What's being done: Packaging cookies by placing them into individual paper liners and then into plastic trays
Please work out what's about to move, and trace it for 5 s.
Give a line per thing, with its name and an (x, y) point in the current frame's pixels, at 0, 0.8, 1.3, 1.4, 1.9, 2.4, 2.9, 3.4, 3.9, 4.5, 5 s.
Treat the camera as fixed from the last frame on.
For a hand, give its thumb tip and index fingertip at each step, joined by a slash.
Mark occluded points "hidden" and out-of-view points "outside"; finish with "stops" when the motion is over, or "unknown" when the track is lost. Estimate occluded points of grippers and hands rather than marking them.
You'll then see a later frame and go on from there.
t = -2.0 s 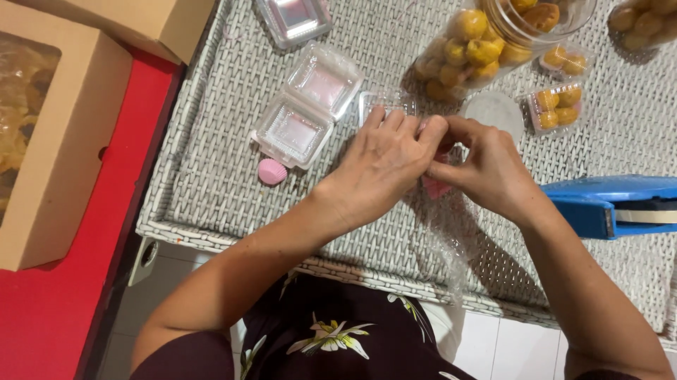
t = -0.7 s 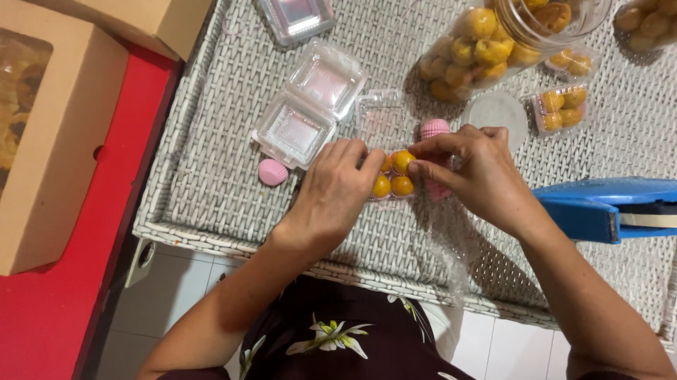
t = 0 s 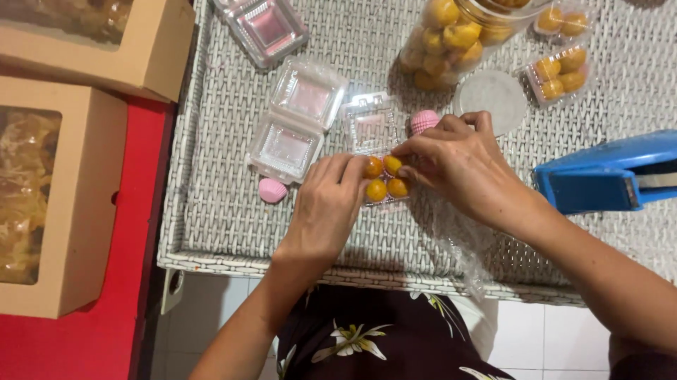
clear plastic clamshell tray with pink liners and cookies: (378, 152) (378, 152) (378, 152) (378, 152) (378, 152) (375, 159) (378, 161) (381, 162) (384, 163) (384, 170) (384, 174)
round yellow cookie: (394, 165) (391, 171) (394, 173) (402, 188) stops
round golden-brown cookie: (371, 167) (368, 171) (367, 174) (367, 174) hidden hidden hidden (371, 179) (375, 190) stops
left hand: (368, 184)/(366, 163) (365, 188)/(365, 167) (359, 188)/(351, 155) (358, 191)/(346, 160) (392, 220)/(349, 176) (354, 193)/(350, 188) (353, 187)/(351, 191) (353, 186)/(355, 190) (353, 181)/(351, 158) (350, 137)/(351, 132) (361, 127)/(351, 125)
right hand: (402, 181)/(397, 154) (401, 183)/(398, 163) (398, 178)/(401, 165) (394, 174)/(397, 160) (373, 191)/(365, 175) (368, 195)/(363, 179) (375, 193)/(366, 181) (382, 191)/(369, 174) (407, 138)/(396, 113) (396, 120)/(403, 110) (391, 114)/(409, 119)

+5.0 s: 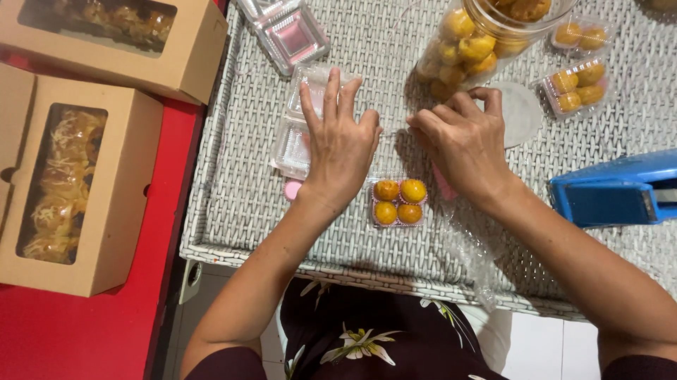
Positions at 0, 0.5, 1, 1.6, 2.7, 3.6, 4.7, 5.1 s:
closed clear tray of four cookies: (575, 87) (575, 87) (575, 87) (575, 87) (575, 87) (561, 88) (554, 88) (554, 88)
left hand: (377, 132)/(368, 130) (380, 142)/(369, 133) (376, 144)/(370, 149) (385, 146)/(372, 146) (373, 165)/(364, 162) (370, 192)/(366, 185) (369, 193)/(362, 188) (314, 187)/(343, 162)
right hand: (406, 120)/(424, 125) (410, 144)/(415, 122) (409, 148)/(404, 121) (412, 158)/(415, 117) (518, 150)/(511, 129) (595, 88)/(585, 96) (622, 59)/(613, 73) (460, 183)/(464, 162)

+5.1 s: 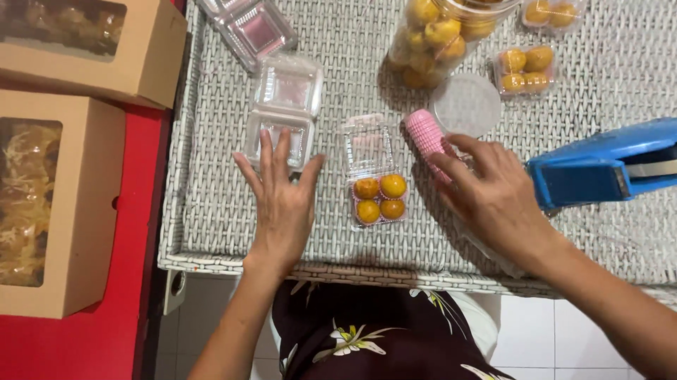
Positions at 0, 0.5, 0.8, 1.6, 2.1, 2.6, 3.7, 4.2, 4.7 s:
clear plastic clamshell tray with pink liners and cookies: (374, 173) (374, 173) (374, 173) (375, 177) (371, 180) (373, 181) (371, 187) stops
round yellow cookie: (392, 186) (392, 186) (392, 186) (390, 188) (389, 192) (388, 194) stops
left hand: (293, 187)/(320, 161) (330, 175)/(329, 157) (345, 183)/(343, 171) (364, 180)/(350, 172) (376, 193)/(347, 172) (372, 190)/(347, 175) (370, 195)/(347, 175) (370, 197)/(347, 174) (362, 195)/(346, 164)
right hand: (438, 174)/(440, 153) (445, 174)/(450, 157) (426, 182)/(420, 161) (395, 195)/(390, 180) (388, 204)/(387, 187) (390, 203)/(390, 191) (399, 211)/(394, 196) (391, 212)/(378, 193) (387, 212)/(382, 193)

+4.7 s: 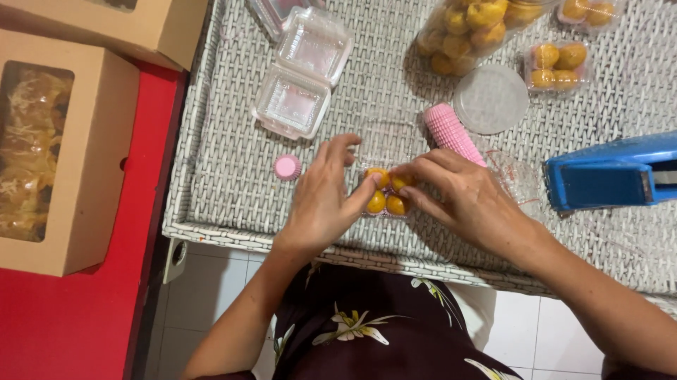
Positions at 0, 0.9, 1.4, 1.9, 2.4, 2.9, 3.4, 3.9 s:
clear plastic clamshell tray with pink liners and cookies: (387, 169) (394, 175) (397, 178) (398, 176) (398, 180) (401, 180) (407, 177) (401, 175)
round yellow cookie: (400, 180) (406, 192) (407, 193) (410, 195) (412, 196) (418, 197) (420, 195) (415, 189)
round golden-brown cookie: (378, 177) (383, 187) (386, 190) (386, 189) hidden hidden hidden hidden
left hand: (379, 177)/(363, 144) (381, 195)/(382, 180) (389, 196)/(390, 182) (395, 195)/(385, 181) (403, 214)/(395, 191) (402, 207)/(396, 200) (408, 209)/(413, 181) (404, 205)/(403, 181)
right hand: (403, 196)/(399, 176) (403, 204)/(409, 191) (406, 208)/(409, 186) (409, 209)/(407, 189) (411, 212)/(407, 188) (417, 211)/(415, 188) (420, 209)/(420, 188) (412, 207)/(415, 185)

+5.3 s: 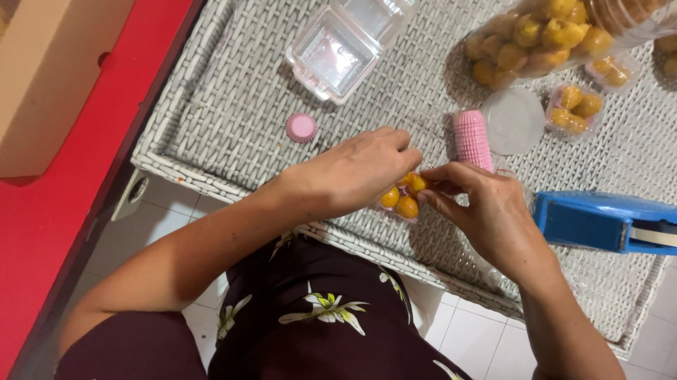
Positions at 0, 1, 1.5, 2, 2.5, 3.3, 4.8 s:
left hand: (395, 198)/(400, 178) (406, 178)/(388, 187) (397, 185)/(392, 187) (392, 173)/(394, 162) (388, 262)/(394, 249) (385, 225)/(383, 226) (381, 192)/(381, 176)
right hand: (420, 199)/(423, 181) (427, 202)/(426, 181) (427, 206)/(426, 185) (483, 158)/(482, 144) (456, 141)/(466, 121) (438, 201)/(457, 184) (404, 191)/(400, 167)

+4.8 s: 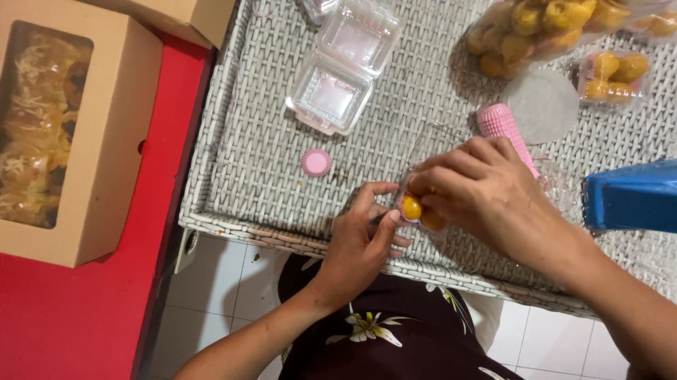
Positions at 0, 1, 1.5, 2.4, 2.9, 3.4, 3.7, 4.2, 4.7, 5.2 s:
round golden-brown cookie: hidden (420, 184) (424, 185) (426, 182) (426, 170) (433, 167) (451, 165) (445, 179) (437, 178) (424, 174)
pink paper liner: hidden hidden hidden hidden (427, 195) (422, 190) (426, 188) (421, 186) (419, 177) (418, 174)
left hand: (401, 212)/(400, 193) (397, 213)/(399, 191) (397, 212)/(400, 192) (410, 191)/(402, 173) (416, 187)/(426, 163) (408, 180)/(412, 159) (421, 183)/(407, 177) (417, 181)/(403, 186) (414, 174)/(409, 183) (422, 174)/(408, 167)
right hand: (426, 204)/(417, 182) (429, 198)/(429, 177) (431, 191)/(427, 164) (439, 188)/(430, 164) (443, 176)/(434, 157) (439, 195)/(435, 154) (455, 188)/(451, 153) (453, 206)/(452, 169) (439, 201)/(450, 170) (439, 190)/(450, 167)

